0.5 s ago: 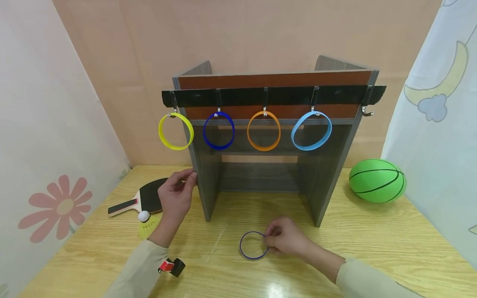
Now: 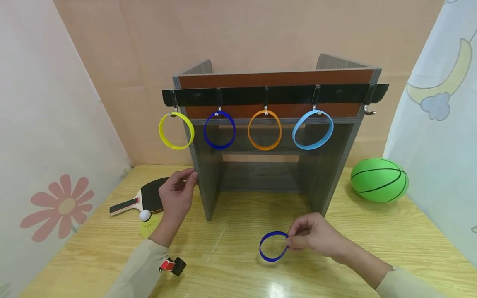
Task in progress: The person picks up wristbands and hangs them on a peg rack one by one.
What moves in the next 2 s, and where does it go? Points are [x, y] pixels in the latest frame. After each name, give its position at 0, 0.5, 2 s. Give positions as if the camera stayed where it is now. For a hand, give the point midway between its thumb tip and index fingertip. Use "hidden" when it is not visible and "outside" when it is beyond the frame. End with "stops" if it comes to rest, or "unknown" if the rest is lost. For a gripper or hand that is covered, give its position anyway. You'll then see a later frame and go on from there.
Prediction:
dark blue wristband: [274, 246] [307, 216] [367, 128]
right hand: [293, 246] [336, 218] [380, 149]

